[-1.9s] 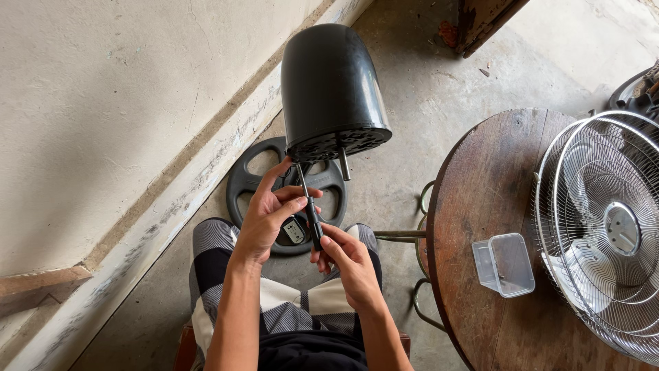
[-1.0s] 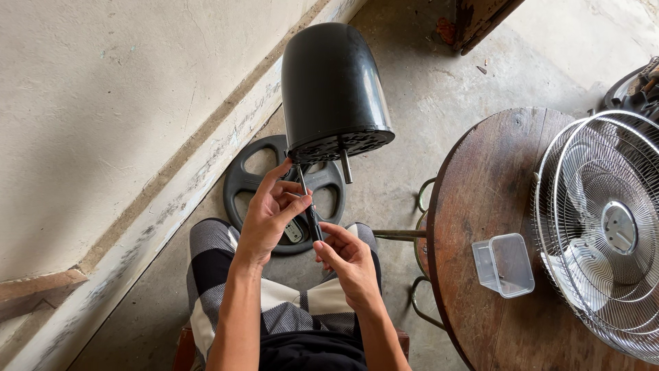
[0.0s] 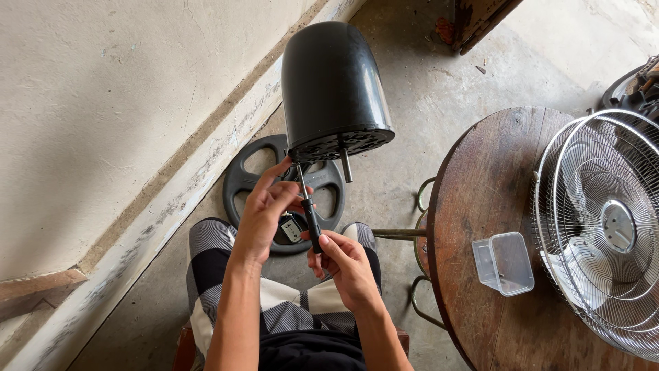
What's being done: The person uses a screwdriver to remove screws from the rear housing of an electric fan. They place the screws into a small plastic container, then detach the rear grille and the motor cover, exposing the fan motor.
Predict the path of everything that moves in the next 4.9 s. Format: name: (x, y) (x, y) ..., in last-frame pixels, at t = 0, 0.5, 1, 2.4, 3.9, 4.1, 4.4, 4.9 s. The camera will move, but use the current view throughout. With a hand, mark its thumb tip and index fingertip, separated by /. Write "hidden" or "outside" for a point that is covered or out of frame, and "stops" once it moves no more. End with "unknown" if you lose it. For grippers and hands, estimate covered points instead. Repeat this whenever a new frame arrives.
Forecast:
black-handled screwdriver: (309, 211) (309, 210) (308, 209) (307, 206) (326, 210) stops
left hand: (294, 186)/(292, 158) (289, 162)/(295, 166) (291, 165)/(294, 165) (291, 163)/(292, 162) (301, 172)/(305, 170) stops
right hand: (325, 235)/(305, 236) (322, 236)/(307, 233) (317, 237)/(310, 233) (313, 236)/(307, 229) (324, 239)/(332, 232) (323, 239)/(333, 229) (339, 232)/(324, 222) (328, 232)/(323, 220)

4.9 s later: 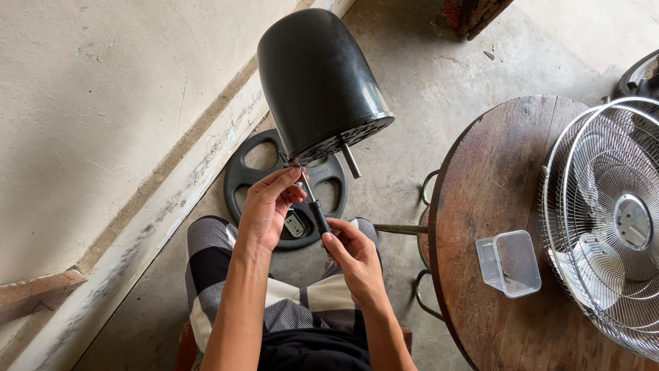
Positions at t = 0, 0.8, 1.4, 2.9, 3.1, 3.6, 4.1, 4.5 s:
right hand: (325, 235)/(320, 222) (318, 239)/(321, 222) (312, 240)/(319, 222) (322, 239)/(325, 218) (320, 239)/(323, 218) (316, 243)/(323, 220) stops

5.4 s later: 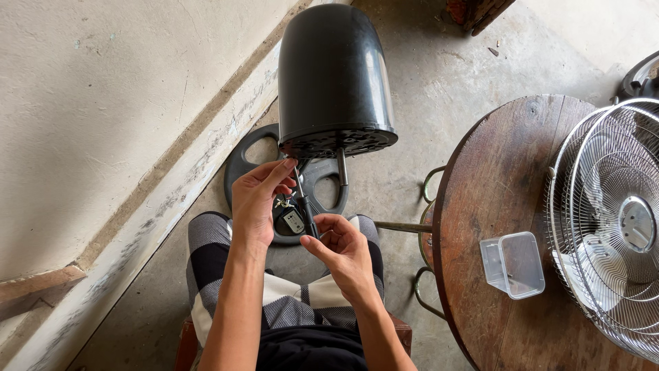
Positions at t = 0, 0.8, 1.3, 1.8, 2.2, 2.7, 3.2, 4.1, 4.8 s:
black-handled screwdriver: (306, 206) (306, 205) (310, 205) (312, 204) (311, 204) (310, 205) (314, 221) (389, 252) (410, 276)
small metal screw: hidden hidden hidden hidden hidden hidden (300, 196) (348, 264) (370, 289)
left hand: (290, 165)/(292, 166) (289, 161)/(292, 161) (287, 159)/(288, 158) (285, 157)/(291, 162) (281, 157)/(289, 162) (281, 163)/(288, 168) (292, 197)/(301, 197) (343, 276)/(342, 275) (370, 307)/(362, 293)
right hand: (303, 239)/(309, 222) (303, 239)/(311, 221) (306, 236)/(315, 219) (307, 236)/(316, 219) (308, 234)/(316, 218) (307, 235)/(316, 218) (313, 256)/(322, 227) (363, 269)/(358, 256) (380, 286)/(374, 278)

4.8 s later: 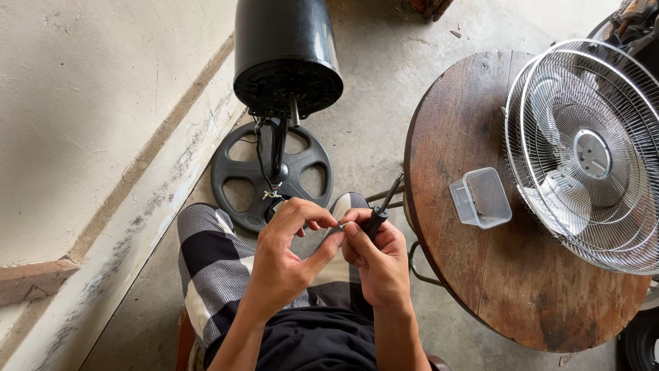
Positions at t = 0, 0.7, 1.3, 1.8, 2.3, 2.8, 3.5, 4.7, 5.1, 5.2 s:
black-handled screwdriver: (379, 212) (396, 231) (420, 246) (465, 252) (501, 256) (516, 242) (510, 234) (488, 236) (456, 228) (439, 223)
small metal screw: (341, 226) (373, 250) (401, 268) (444, 266) (477, 253) (494, 226) (486, 218) hidden hidden hidden
left hand: (340, 237)/(331, 225) (370, 257)/(366, 244) (398, 271)/(406, 258) (446, 267)/(453, 255) (482, 251)/(487, 237) (494, 227)/(499, 213) (491, 216)/(493, 206) (452, 225)/(454, 214) (402, 216)/(403, 207) (379, 209)/(378, 202)
right hand: (353, 226)/(347, 220) (379, 249)/(368, 249) (403, 264)/(391, 261) (444, 265)/(434, 260) (476, 261)/(469, 256) (491, 238)/(488, 234) (493, 223)/(491, 222) (470, 228)/(465, 223) (439, 226)/(433, 216) (421, 222)/(414, 215)

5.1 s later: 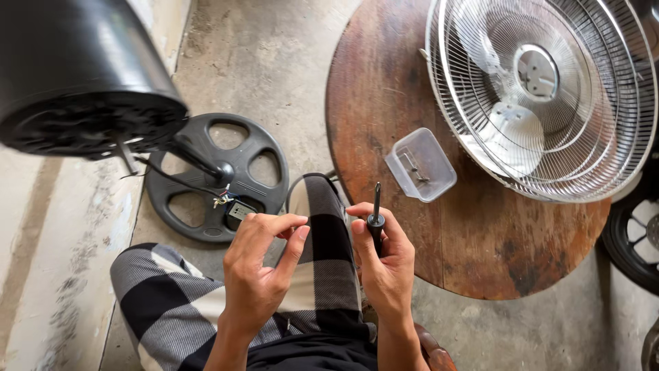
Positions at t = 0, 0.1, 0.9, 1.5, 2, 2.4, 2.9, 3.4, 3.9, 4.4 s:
black-handled screwdriver: (376, 221) (353, 223) (258, 179) (248, 137) (244, 122) (248, 113) (246, 103) (248, 113) (249, 117) (248, 123)
black fan motor housing: (74, 57) (74, 57) (74, 57) (121, 52) (122, 50) (123, 51) (115, 47) (114, 50) (106, 49) (99, 49)
black perforated cover plate: (98, 126) (98, 126) (98, 126) (130, 126) (136, 124) (142, 122) (143, 119) (143, 124) stops
left hand: (303, 229)/(300, 220) (272, 231)/(266, 224) (98, 204)/(87, 191) (87, 167)/(46, 137) (104, 165)/(58, 138) (106, 166)/(67, 141) (107, 166)/(71, 143) (100, 172)/(68, 144) (109, 179)/(70, 146) (110, 180)/(70, 149)
right hand: (356, 224)/(351, 211) (332, 227)/(326, 219) (236, 185)/(232, 173) (227, 137)/(230, 112) (222, 130)/(226, 109) (227, 119)/(231, 103) (224, 111)/(229, 94) (228, 118)/(233, 98) (226, 121)/(232, 102) (226, 124)/(231, 108)

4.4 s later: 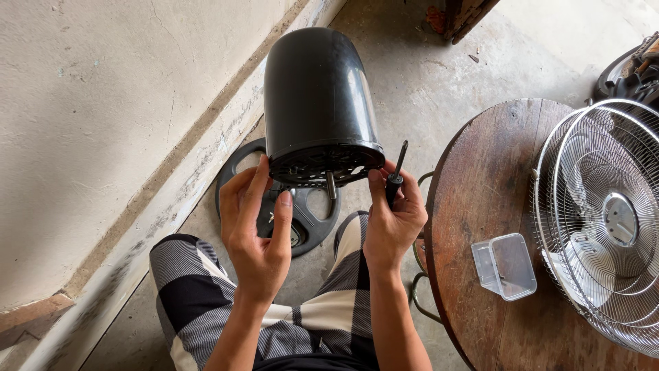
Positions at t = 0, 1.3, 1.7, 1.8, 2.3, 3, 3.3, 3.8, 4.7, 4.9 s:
black-handled screwdriver: (394, 180) (397, 189) (397, 189) (397, 190) (396, 189) (400, 187) (398, 192) (396, 203) (414, 253) (417, 268)
black perforated cover plate: (326, 165) (329, 177) (330, 179) (331, 180) (330, 181) (332, 181) (330, 191) (331, 212) (349, 261) (353, 273)
left hand: (286, 197)/(267, 163) (284, 197)/(272, 173) (282, 193)/(272, 178) (282, 192)/(274, 179) (285, 192)/(275, 179) (283, 184)/(274, 180) (285, 193)/(276, 191) (287, 206)/(278, 204) (299, 239)/(296, 234) (303, 246)/(300, 239)
right hand: (376, 175)/(382, 163) (377, 186)/(383, 174) (377, 187)/(384, 175) (377, 188)/(384, 175) (377, 188)/(384, 176) (381, 187)/(385, 176) (379, 191)/(384, 180) (381, 204)/(382, 192) (407, 252)/(395, 246) (409, 268)/(397, 263)

